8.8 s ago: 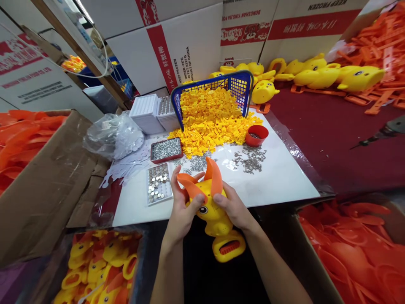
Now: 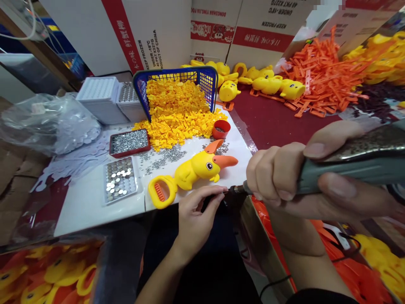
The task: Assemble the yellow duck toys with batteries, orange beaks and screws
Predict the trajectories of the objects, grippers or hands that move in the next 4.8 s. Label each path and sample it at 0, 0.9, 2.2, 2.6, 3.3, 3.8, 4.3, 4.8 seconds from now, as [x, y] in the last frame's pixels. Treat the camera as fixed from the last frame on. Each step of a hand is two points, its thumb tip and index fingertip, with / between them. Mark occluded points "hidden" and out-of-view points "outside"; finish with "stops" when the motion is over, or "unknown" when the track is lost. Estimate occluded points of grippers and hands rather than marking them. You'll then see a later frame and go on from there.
gray-green electric screwdriver: hidden [293, 123] [266, 112] [263, 113] [266, 110] [267, 114] [261, 119] [255, 118]
left hand: [221, 195]/[226, 191] [206, 149]/[211, 150] [210, 153]/[214, 155] [210, 153]/[214, 155] [211, 155]/[212, 156] [212, 157]/[215, 157] [211, 155]/[215, 153] [210, 154]/[215, 152]

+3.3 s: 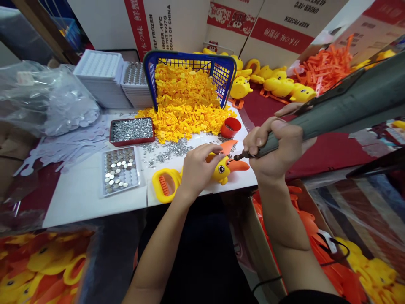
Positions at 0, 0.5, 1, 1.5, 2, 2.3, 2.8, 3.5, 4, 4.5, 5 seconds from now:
yellow duck toy with orange beak: [204, 171] [203, 172] [203, 172] [203, 173] [205, 173] [205, 173] [203, 173] [203, 172] [204, 171] [202, 171] [199, 164]
gray-green electric screwdriver: [329, 113] [328, 117] [319, 123] [318, 121] [329, 114] [350, 106] [343, 89] [337, 100] [331, 87] [323, 72] outside
left hand: [224, 153]/[224, 155] [224, 156]/[228, 156] [222, 153]/[228, 152] [221, 153]/[227, 151] [224, 154]/[228, 154] [223, 153]/[227, 154] [225, 155]/[224, 141] [231, 157]/[224, 146] [231, 160]/[223, 146] [226, 167]/[217, 145] [205, 175]/[219, 163]
right hand: [275, 111]/[282, 125] [268, 120]/[281, 121] [271, 120]/[283, 122] [256, 127]/[264, 130] [253, 139]/[260, 131] [277, 126]/[282, 120] [269, 108]/[274, 105] [265, 110]/[274, 109] [250, 116]/[263, 118] [254, 114]/[253, 107] [398, 144]/[404, 137]

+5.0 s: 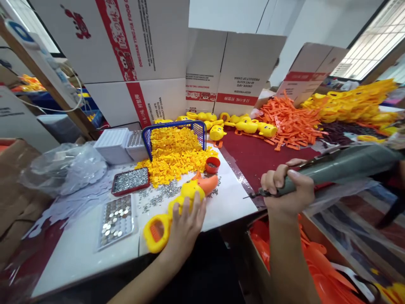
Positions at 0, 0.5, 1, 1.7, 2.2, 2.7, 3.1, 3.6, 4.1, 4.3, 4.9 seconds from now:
yellow duck toy with orange beak: [184, 203] [183, 199] [183, 199] [183, 199] [183, 199] [183, 201] [186, 211] stops
gray-green electric screwdriver: [332, 169] [299, 172] [283, 168] [254, 176] [264, 190] [261, 189] [249, 179] [241, 174] [228, 173] [225, 173] [242, 166]
left hand: [192, 213]/[203, 199] [167, 192]/[169, 188] [159, 187]/[162, 190] [201, 219]/[202, 216] [214, 221]/[215, 220] [208, 216]/[193, 186] [189, 224]/[196, 201] [195, 220]/[195, 197] [193, 219]/[196, 197] [194, 221]/[197, 198] [166, 203]/[166, 193]
right hand: [287, 171]/[290, 166] [269, 176]/[270, 171] [256, 172]/[258, 167] [235, 176]/[240, 173] [245, 189]/[250, 187] [238, 191]/[243, 186] [227, 180]/[229, 176] [220, 177]/[223, 173] [213, 176]/[216, 170] [207, 179]/[213, 174] [231, 169]/[232, 162]

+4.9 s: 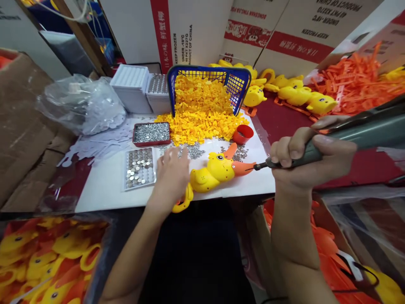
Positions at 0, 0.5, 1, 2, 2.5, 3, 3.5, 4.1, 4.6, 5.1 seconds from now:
yellow duck toy with orange beak: [209, 174] [209, 174] [209, 174] [209, 174] [209, 175] [211, 176] [211, 178] [209, 180] [208, 190] [88, 250]
gray-green electric screwdriver: [345, 138] [358, 148] [350, 145] [400, 180] [376, 159] [345, 111] [345, 99] [388, 131] stops
left hand: [189, 164]/[189, 154] [178, 148]/[179, 150] [176, 149]/[178, 146] [242, 201]/[248, 197] [232, 185]/[219, 157] [228, 181]/[222, 162] [227, 183]/[222, 162] [216, 153]/[208, 163] [183, 173]/[185, 189] [126, 253]/[123, 218]
right hand: [313, 140]/[321, 129] [321, 147]/[330, 140] [317, 145]/[326, 138] [383, 184]/[378, 177] [321, 147]/[332, 146] [270, 125]/[277, 133] [282, 120]/[282, 119] [329, 167]/[366, 162] [221, 212]/[210, 225] [158, 208]/[156, 227]

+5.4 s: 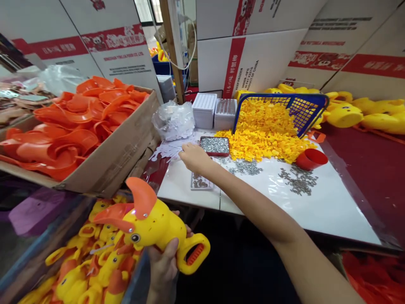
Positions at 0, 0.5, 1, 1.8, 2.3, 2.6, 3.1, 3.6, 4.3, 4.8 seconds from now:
yellow duck toy with orange beak: [158, 228] [158, 230] [152, 225] [265, 222] [264, 216] [264, 215] [262, 213] [263, 214] [263, 220] [264, 219]
white plastic pull tab: hidden hidden hidden [302, 209] [342, 221] [345, 227] [326, 232] [315, 230] [299, 222] [255, 230]
left hand: [179, 237]/[174, 218] [176, 232]/[162, 215] [169, 226]/[160, 213] [284, 230]/[257, 216] [282, 224]/[254, 209] [283, 224]/[256, 209] [279, 222]/[255, 205] [282, 226]/[255, 205] [283, 234]/[257, 209] [282, 242]/[256, 204]
right hand: [186, 158]/[183, 161] [175, 178]/[177, 179] [200, 204]/[190, 205] [299, 213]/[298, 208] [299, 203]/[296, 198] [287, 207]/[287, 199] [281, 211]/[277, 200] [280, 207]/[274, 204] [286, 216]/[278, 215] [272, 210]/[281, 184]

